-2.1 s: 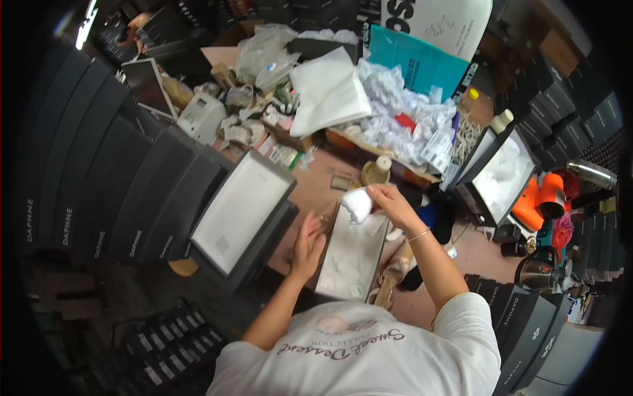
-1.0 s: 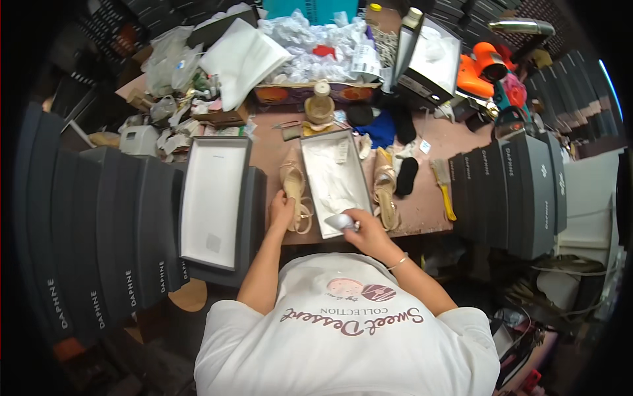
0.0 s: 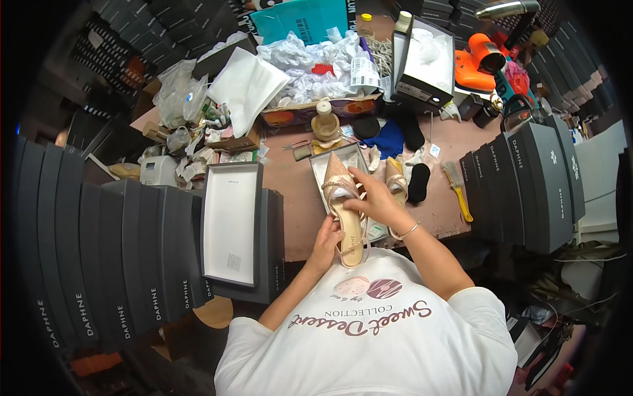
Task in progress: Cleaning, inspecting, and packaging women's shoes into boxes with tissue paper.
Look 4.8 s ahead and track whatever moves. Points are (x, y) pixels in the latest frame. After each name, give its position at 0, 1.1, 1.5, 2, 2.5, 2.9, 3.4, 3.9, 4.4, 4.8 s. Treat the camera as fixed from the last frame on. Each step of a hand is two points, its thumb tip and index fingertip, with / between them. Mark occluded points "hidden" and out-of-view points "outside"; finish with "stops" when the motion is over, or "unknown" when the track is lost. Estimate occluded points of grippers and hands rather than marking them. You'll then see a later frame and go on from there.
beige pointed slingback shoe: (343, 205) (307, 207) (307, 208) (305, 209) (302, 209) (294, 209) (323, 213) (325, 222) (321, 249) (325, 246)
beige pointed slingback shoe: (397, 183) (365, 191) (351, 204) (347, 202) (349, 200) (356, 195) (373, 205) (345, 205) stops
white tissue paper wad: (340, 192) (293, 194) (294, 196) (292, 198) (292, 200) hidden hidden hidden hidden hidden
left hand: (343, 231)/(342, 208) (315, 216)/(295, 200) (310, 232)/(300, 224) (309, 210)/(289, 199) (315, 211)/(300, 206) (304, 218)/(297, 211) (326, 240)/(336, 222) (320, 245)/(328, 236) (303, 216)/(318, 204) (308, 213)/(323, 201)
right hand: (346, 204)/(351, 173) (382, 218)/(378, 205) (376, 211)/(375, 193) (351, 235)/(356, 204) (350, 230)/(348, 214) (359, 221)/(358, 203) (397, 233)/(374, 213) (359, 212)/(363, 191) (330, 225)/(319, 223) (383, 169)/(377, 159)

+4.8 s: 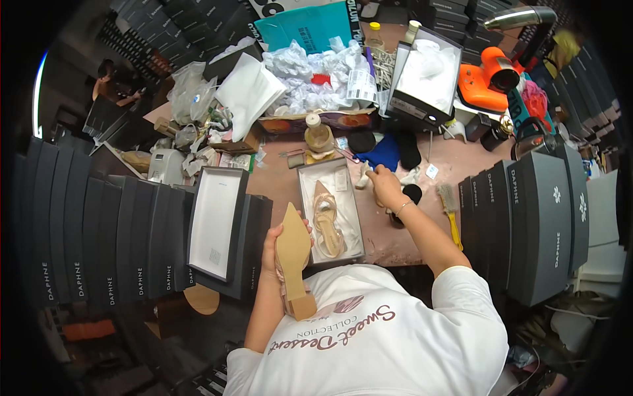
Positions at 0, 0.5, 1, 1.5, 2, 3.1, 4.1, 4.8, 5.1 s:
beige pointed slingback shoe: (294, 257) (308, 256) (293, 259) (295, 235) (294, 244) (296, 248) (294, 258) (292, 271) (288, 259)
small yellowish-white cleaning rag: (363, 176) (328, 212) (332, 211) (310, 120) (331, 110) (333, 110) (288, 253) (284, 257) (282, 258)
left hand: (279, 225)/(298, 214) (296, 221)/(318, 215) (277, 227)/(299, 222) (274, 206)/(295, 198) (272, 212)/(298, 199) (275, 215)/(298, 209) (270, 224)/(296, 219) (266, 238)/(289, 227) (266, 235)/(287, 227)
right hand: (374, 185)/(369, 175) (330, 208)/(323, 196) (335, 203)/(326, 199) (322, 123)/(316, 109) (328, 117)/(324, 98) (331, 119)/(325, 101) (301, 257)/(296, 251) (292, 254)/(287, 248) (281, 256)/(276, 249)

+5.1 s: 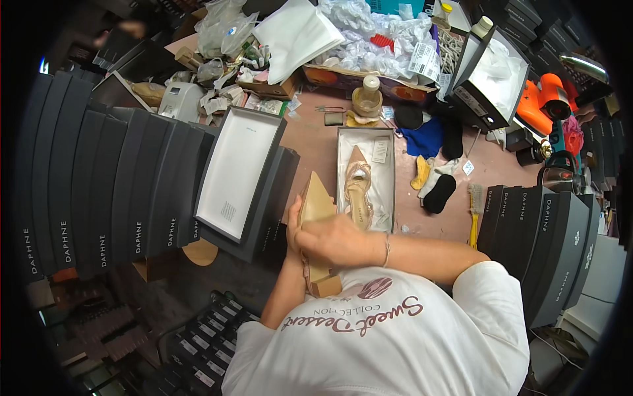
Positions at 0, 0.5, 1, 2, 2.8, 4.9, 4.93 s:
beige pointed slingback shoe: (318, 228) (315, 233) (324, 234) (323, 231) (317, 239) (325, 216) (324, 220)
small yellowish-white cleaning rag: (319, 229) (314, 231) (318, 231) (325, 232) hidden (328, 254) (327, 247)
left hand: (298, 196)/(323, 191) (292, 198)/(321, 195) (296, 198)/(327, 192) (302, 197)/(330, 186) (293, 197)/(323, 189) (334, 237)/(340, 233) (334, 237)/(339, 233)
right hand: (313, 224)/(309, 216) (322, 245)/(325, 241) (328, 228)/(328, 221) (336, 244)/(340, 240) (307, 207)/(310, 205) (336, 267)/(337, 259) (337, 266)/(338, 259)

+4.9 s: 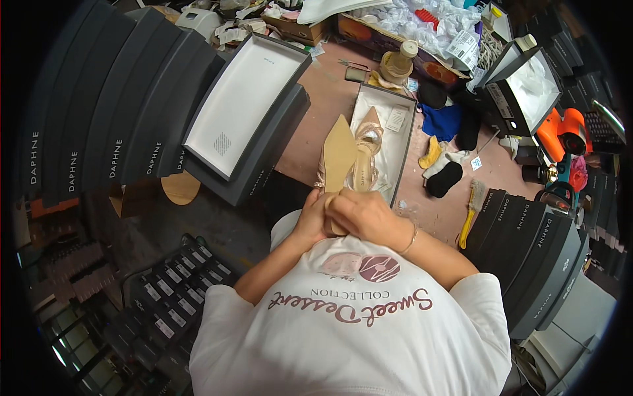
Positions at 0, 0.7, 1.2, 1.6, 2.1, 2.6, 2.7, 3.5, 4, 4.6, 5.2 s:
beige pointed slingback shoe: (337, 170) (361, 136) (392, 151) (384, 142) (353, 106) (343, 122) stops
beige pointed slingback shoe: (367, 150) (367, 150) (367, 150) (367, 150) (366, 149) (367, 140) (364, 138) (342, 188) (336, 188) (336, 191) (336, 182)
small yellowish-white cleaning rag: (329, 203) (400, 156) (375, 109) hidden hidden hidden hidden (349, 129) hidden hidden hidden
left hand: (336, 194)/(341, 191) (342, 189)/(355, 186) (350, 206)/(359, 199) (338, 192)/(345, 188) (330, 138)/(319, 116) (362, 146)/(352, 143) (367, 146)/(356, 135) (313, 152)/(358, 159) (302, 157)/(345, 161) (307, 160)/(340, 163) (301, 153)/(343, 156)
right hand: (335, 226)/(339, 218) (394, 166)/(400, 164) (370, 133)/(377, 130) (357, 144)/(359, 134) (360, 181)/(367, 172) (346, 189)/(346, 184) (332, 200)/(330, 192) (349, 160)/(352, 155) (328, 161)/(331, 157) (330, 146)/(338, 140) (344, 207)/(349, 201)

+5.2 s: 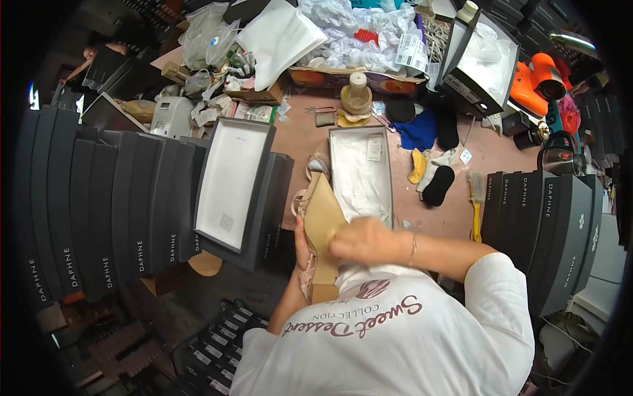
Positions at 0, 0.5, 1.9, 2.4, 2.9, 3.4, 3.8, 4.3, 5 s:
beige pointed slingback shoe: (310, 180) (310, 180) (310, 180) (310, 180) (310, 180) (310, 180) (310, 180) (311, 184) (348, 203)
beige pointed slingback shoe: (322, 235) (325, 234) (273, 205) (273, 203) (290, 211) (329, 218) (342, 188) (356, 186) (362, 189)
white tissue paper wad: (315, 165) (315, 165) (315, 165) (315, 165) (315, 165) (315, 165) (315, 165) (315, 165) (351, 169)
small yellowish-white cleaning rag: hidden hidden (313, 218) (326, 200) (350, 180) (353, 181) (428, 174) stops
left hand: (291, 214)/(329, 204) (294, 206)/(330, 202) (269, 169)/(306, 159) (268, 170)/(305, 157) (272, 174)/(324, 169) (302, 190)/(343, 184) (320, 162)/(322, 153) (297, 195)/(296, 193) (324, 232)/(322, 213)
right hand: (339, 252)/(340, 246) (312, 229)/(313, 223) (316, 236)/(316, 232) (326, 214)/(334, 211) (350, 197)/(353, 188) (361, 193)/(362, 189) (354, 207)/(357, 176) (366, 192)/(361, 185) (355, 210)/(339, 207)

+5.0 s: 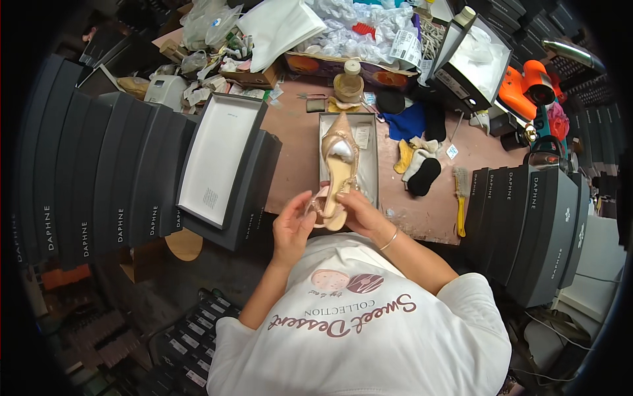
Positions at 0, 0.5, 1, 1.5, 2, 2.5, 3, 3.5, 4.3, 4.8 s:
beige pointed slingback shoe: (339, 170) (409, 191) (398, 182) (371, 183) (366, 179) (365, 193) (371, 184) (461, 191) (451, 184) (451, 184)
beige pointed slingback shoe: (348, 171) (349, 171) (355, 171) (326, 182) (326, 180) (327, 198) (321, 188) (316, 174) (424, 209) (405, 195)
white tissue paper wad: (340, 150) (413, 175) (399, 168) (381, 166) (362, 164) (405, 170) (437, 175) (461, 180) hidden hidden
white tissue wrapping sheet: (364, 168) (364, 168) (364, 168) (364, 168) (364, 168) (364, 168) (364, 168) (364, 168) (350, 163) (347, 150)
left hand: (310, 210)/(309, 192) (341, 184)/(342, 187) (349, 193)/(349, 183) (319, 214)/(317, 199) (313, 205)/(319, 196) (311, 203)/(315, 184) (298, 193)/(309, 184) (280, 181)/(290, 180) (361, 201)/(356, 189) (320, 148)/(321, 148)
right hand: (342, 190)/(326, 188) (395, 223)/(392, 205) (391, 216)/(395, 190) (376, 226)/(374, 189) (376, 208)/(371, 184) (386, 173)/(361, 171) (403, 168)/(378, 169) (452, 204)/(460, 198) (411, 237)/(416, 214) (407, 220)/(399, 196)

